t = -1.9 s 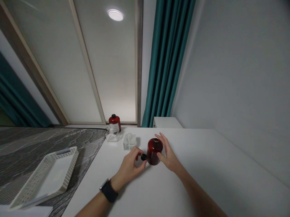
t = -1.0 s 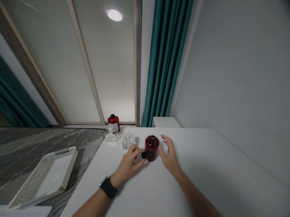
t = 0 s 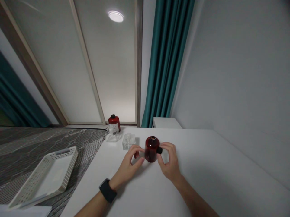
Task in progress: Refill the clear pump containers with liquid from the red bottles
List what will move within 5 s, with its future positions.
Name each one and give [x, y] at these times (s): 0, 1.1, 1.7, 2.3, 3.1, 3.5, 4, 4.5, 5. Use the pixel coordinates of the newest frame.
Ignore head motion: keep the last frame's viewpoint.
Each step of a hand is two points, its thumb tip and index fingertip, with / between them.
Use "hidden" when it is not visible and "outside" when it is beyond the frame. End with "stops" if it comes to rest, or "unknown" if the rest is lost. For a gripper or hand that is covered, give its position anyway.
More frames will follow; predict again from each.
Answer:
plain red bottle: [152, 149] [152, 150] [149, 156] stops
black bottle cap: [159, 151] [162, 146] [159, 147] [157, 148] [158, 147] [156, 149] [154, 150] [154, 149] [152, 146]
left hand: [144, 157]/[145, 153] [147, 152]/[150, 136] [150, 159]/[146, 146] [150, 159]/[145, 146] [151, 161]/[145, 149] [152, 163]/[149, 150] [153, 161]/[149, 150] [155, 162]/[149, 149] [152, 161]/[147, 146]
right hand: [159, 153]/[159, 148] [162, 149]/[161, 143] [158, 150]/[159, 146] [157, 151]/[156, 147] [159, 150]/[157, 145] [158, 152]/[155, 146] [155, 153]/[151, 148] [154, 153]/[153, 147] [153, 151]/[151, 145]

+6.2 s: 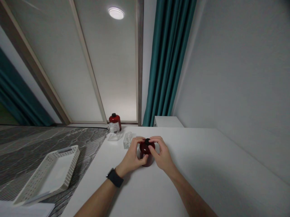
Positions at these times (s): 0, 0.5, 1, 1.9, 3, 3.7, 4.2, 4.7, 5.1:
plain red bottle: [147, 152] [147, 152] [147, 152] [147, 152] [152, 149] [150, 150] [149, 150] [149, 151] [154, 150]
black bottle cap: [148, 141] [148, 141] [148, 141] [149, 142] [140, 148] [148, 148] [140, 149] [140, 150] [156, 136]
left hand: [146, 154]/[145, 142] [146, 154]/[145, 142] [146, 154]/[146, 142] [146, 154]/[146, 142] [147, 150]/[141, 151] [137, 144]/[138, 150] [145, 149]/[139, 152] [145, 150]/[141, 154] [139, 145]/[139, 150]
right hand: [151, 146]/[149, 143] [152, 146]/[150, 143] [152, 146]/[150, 140] [152, 147]/[150, 139] [146, 155]/[148, 140] [146, 157]/[149, 139] [144, 158]/[145, 142] [144, 160]/[144, 145] [153, 148]/[158, 138]

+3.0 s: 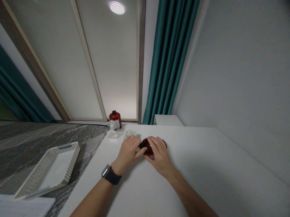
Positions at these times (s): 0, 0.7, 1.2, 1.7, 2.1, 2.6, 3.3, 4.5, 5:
plain red bottle: [153, 146] [150, 148] [149, 148] [150, 149] [155, 148] [153, 148] [149, 143] [142, 125] [142, 124]
black bottle cap: [140, 145] [148, 146] [140, 146] [140, 147] [157, 134] [155, 137] [151, 133] [143, 116] [143, 115]
left hand: [147, 147]/[141, 148] [137, 141]/[138, 147] [145, 146]/[139, 150] [145, 147]/[141, 151] [139, 143]/[139, 147] [143, 147]/[143, 152] [129, 142]/[129, 141] [124, 141]/[124, 138] [124, 141]/[122, 137]
right hand: [146, 152]/[148, 137] [146, 155]/[150, 136] [144, 156]/[146, 139] [144, 157]/[144, 142] [154, 145]/[158, 135] [155, 148]/[157, 137] [149, 143]/[154, 135] [141, 125]/[146, 119] [146, 128]/[150, 119]

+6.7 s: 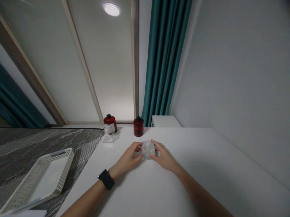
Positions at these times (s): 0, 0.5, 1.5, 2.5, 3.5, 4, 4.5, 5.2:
clear square pump container: [148, 149] [150, 146] [151, 135] stops
clear square pump container: [109, 136] [109, 136] [109, 136] [107, 139] [105, 138] [99, 136] [97, 137] [116, 141]
red bottle with white label: [110, 124] [110, 124] [110, 124] [110, 124] [110, 124] [109, 125] [111, 126] [132, 144]
left hand: [143, 155]/[144, 146] [141, 159]/[145, 152] [137, 157]/[140, 155] [110, 138]/[104, 137] [108, 142]/[101, 134] [102, 141]/[94, 134] [99, 141]/[91, 134] [118, 145]/[111, 136]
right hand: [151, 156]/[150, 140] [151, 151]/[152, 137] [153, 141]/[154, 134] [145, 158]/[141, 158] [125, 138]/[123, 135] [110, 122]/[111, 118] [107, 124]/[110, 118] [130, 142]/[132, 133]

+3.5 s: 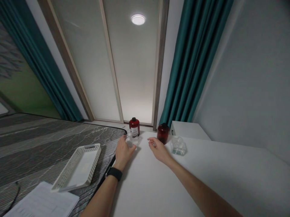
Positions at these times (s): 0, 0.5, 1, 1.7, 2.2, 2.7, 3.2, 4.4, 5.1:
clear square pump container: [130, 140] [124, 137] [123, 138] [142, 146] [155, 153] [162, 155] [159, 157] stops
red bottle with white label: [134, 127] [134, 128] [135, 128] [159, 153] [186, 180] [185, 178] [186, 180] [185, 178] [183, 178]
left hand: [132, 144]/[126, 135] [127, 142]/[121, 135] [125, 142]/[118, 135] [143, 151]/[137, 140] [153, 160]/[149, 147] [161, 160]/[164, 156] [192, 169]/[197, 164] [188, 164]/[186, 163] [183, 166]/[185, 162]
right hand: [150, 143]/[147, 140] [135, 125]/[136, 121] [132, 126]/[135, 120] [158, 150]/[159, 141] [186, 177]/[185, 162] [184, 177]/[186, 157] [183, 178]/[189, 155] [193, 176]/[190, 156] [188, 177]/[186, 156]

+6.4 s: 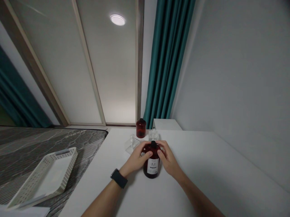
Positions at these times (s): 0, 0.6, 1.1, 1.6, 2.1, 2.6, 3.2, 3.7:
right hand: [158, 150]/[155, 143] [152, 140]/[153, 142] [154, 141]/[151, 141] [157, 141]/[152, 140] [156, 142]/[150, 140] [158, 143]/[150, 146] [155, 143]/[149, 143] [159, 144]/[152, 146]

